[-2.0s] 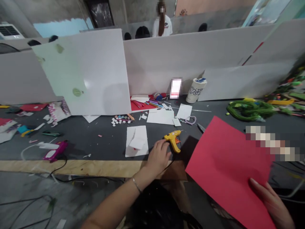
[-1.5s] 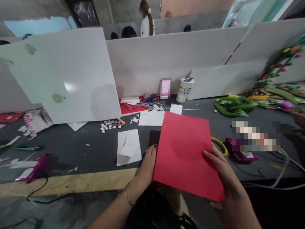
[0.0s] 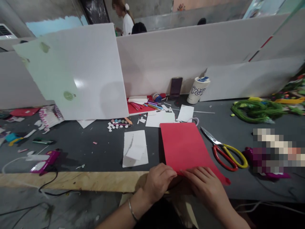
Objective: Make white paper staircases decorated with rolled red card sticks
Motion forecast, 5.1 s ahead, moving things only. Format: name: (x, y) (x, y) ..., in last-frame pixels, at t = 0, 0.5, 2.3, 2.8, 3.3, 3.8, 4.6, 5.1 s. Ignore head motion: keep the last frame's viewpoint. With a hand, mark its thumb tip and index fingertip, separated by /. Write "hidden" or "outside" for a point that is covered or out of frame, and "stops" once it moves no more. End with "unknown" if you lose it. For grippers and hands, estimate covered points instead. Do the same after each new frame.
large red card sheet: (187, 149) (187, 151) (132, 99) (137, 99) stops
small curled red card piece: (163, 96) (163, 96) (163, 96) (164, 101) (166, 107) (176, 166) (146, 145) (163, 152)
yellow glue gun: (175, 147) (175, 147) (175, 147) (175, 147) (175, 147) (175, 147) (183, 144) (185, 144)
right hand: (191, 176)/(182, 173) (188, 178)/(179, 176) (129, 92)/(130, 92) (158, 98)/(160, 96) (176, 107)/(173, 107) (189, 171)/(179, 167) (170, 161)/(168, 159) (167, 149)/(165, 152)

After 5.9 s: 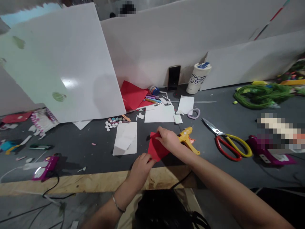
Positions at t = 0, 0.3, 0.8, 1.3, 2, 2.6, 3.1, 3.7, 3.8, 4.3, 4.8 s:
left hand: (151, 164)/(155, 163) (153, 171)/(157, 171) (152, 167)/(155, 165) (154, 168)/(157, 165) (154, 171)/(157, 173) (154, 170)/(155, 174) (155, 166)/(156, 168) (154, 165)/(155, 166) (154, 165)/(155, 165) (153, 162)/(154, 165) (151, 166)/(154, 166)
right hand: (158, 137)/(157, 135) (162, 152)/(157, 151) (160, 164)/(157, 164) (160, 165)/(159, 165) (160, 166)/(158, 166) (159, 167)/(157, 168) (158, 165)/(158, 167) (157, 163)/(157, 165) (158, 162)/(158, 165) (162, 156)/(157, 154) (164, 155)/(157, 153)

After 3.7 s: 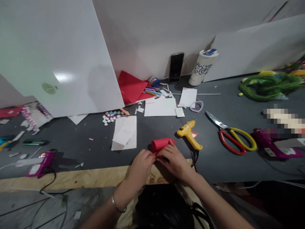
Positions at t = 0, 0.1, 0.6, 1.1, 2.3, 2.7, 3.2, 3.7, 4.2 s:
left hand: (154, 160)/(155, 161) (154, 160)/(156, 160) (153, 157)/(154, 160) (151, 161)/(155, 161) (152, 166)/(155, 166) (150, 161)/(154, 162) (152, 160)/(154, 160) (154, 160)/(154, 162) (153, 158)/(155, 157)
right hand: (158, 158)/(158, 160) (158, 156)/(158, 160) (162, 151)/(157, 148) (165, 150)/(157, 148) (165, 151)/(157, 148) (164, 155)/(158, 152) (161, 157)/(159, 158) (163, 149)/(156, 144) (164, 137)/(156, 133)

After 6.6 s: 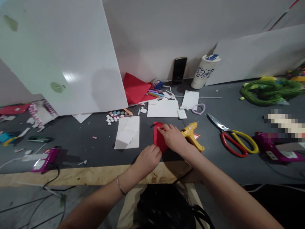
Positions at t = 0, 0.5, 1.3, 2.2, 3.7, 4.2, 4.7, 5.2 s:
small curled red card piece: (159, 138) (160, 138) (160, 138) (162, 140) (157, 145) stops
left hand: (157, 156)/(158, 155) (158, 158)/(160, 152) (158, 153)/(158, 154) (157, 152)/(157, 153) (153, 163)/(156, 163) (153, 168)/(155, 171) (151, 167)/(153, 169) (152, 168)/(155, 166)
right hand: (165, 134)/(158, 129) (165, 134)/(158, 129) (165, 146)/(161, 144) (163, 150)/(160, 151) (161, 147)/(156, 139) stops

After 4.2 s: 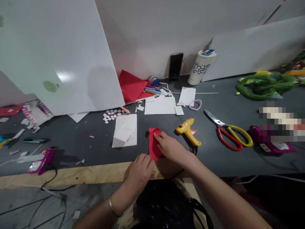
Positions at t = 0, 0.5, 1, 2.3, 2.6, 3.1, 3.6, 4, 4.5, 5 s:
small curled red card piece: (154, 144) (154, 144) (154, 144) (157, 143) (156, 146) (155, 150) (155, 150) (158, 156) (158, 160) (158, 165)
left hand: (151, 165)/(152, 167) (149, 164)/(151, 166) (150, 165)/(153, 163) (154, 154)/(155, 152) (153, 153)/(155, 154) (155, 155)/(155, 160) (154, 157)/(155, 161) (155, 159)/(156, 158) (156, 161)/(157, 159) (157, 162)/(156, 164)
right hand: (160, 143)/(154, 137) (160, 144)/(154, 137) (161, 144)/(154, 136) (157, 152)/(158, 154) (158, 153)/(157, 156) (159, 156)/(159, 160) (159, 157)/(158, 161) (160, 157)/(159, 163) (160, 157)/(160, 166) (159, 160)/(162, 170)

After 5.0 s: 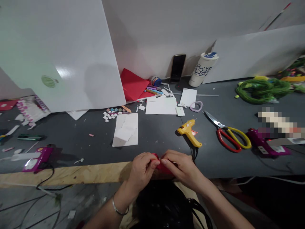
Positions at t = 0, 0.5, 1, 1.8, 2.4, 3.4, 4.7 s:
small curled red card piece: (161, 165) (161, 167) (160, 165) (161, 159) (164, 162) (163, 165) (165, 173)
left hand: (159, 162)/(158, 164) (158, 161)/(156, 168) (159, 161)/(157, 166) (158, 164)/(157, 164) (157, 160)/(156, 164) (156, 166)/(154, 168) (157, 175)/(154, 175)
right hand: (162, 160)/(164, 170) (163, 162)/(164, 169) (163, 166)/(161, 165) (165, 161)/(167, 166) (171, 162)/(167, 164) (168, 165)/(169, 168) (167, 170)/(174, 187)

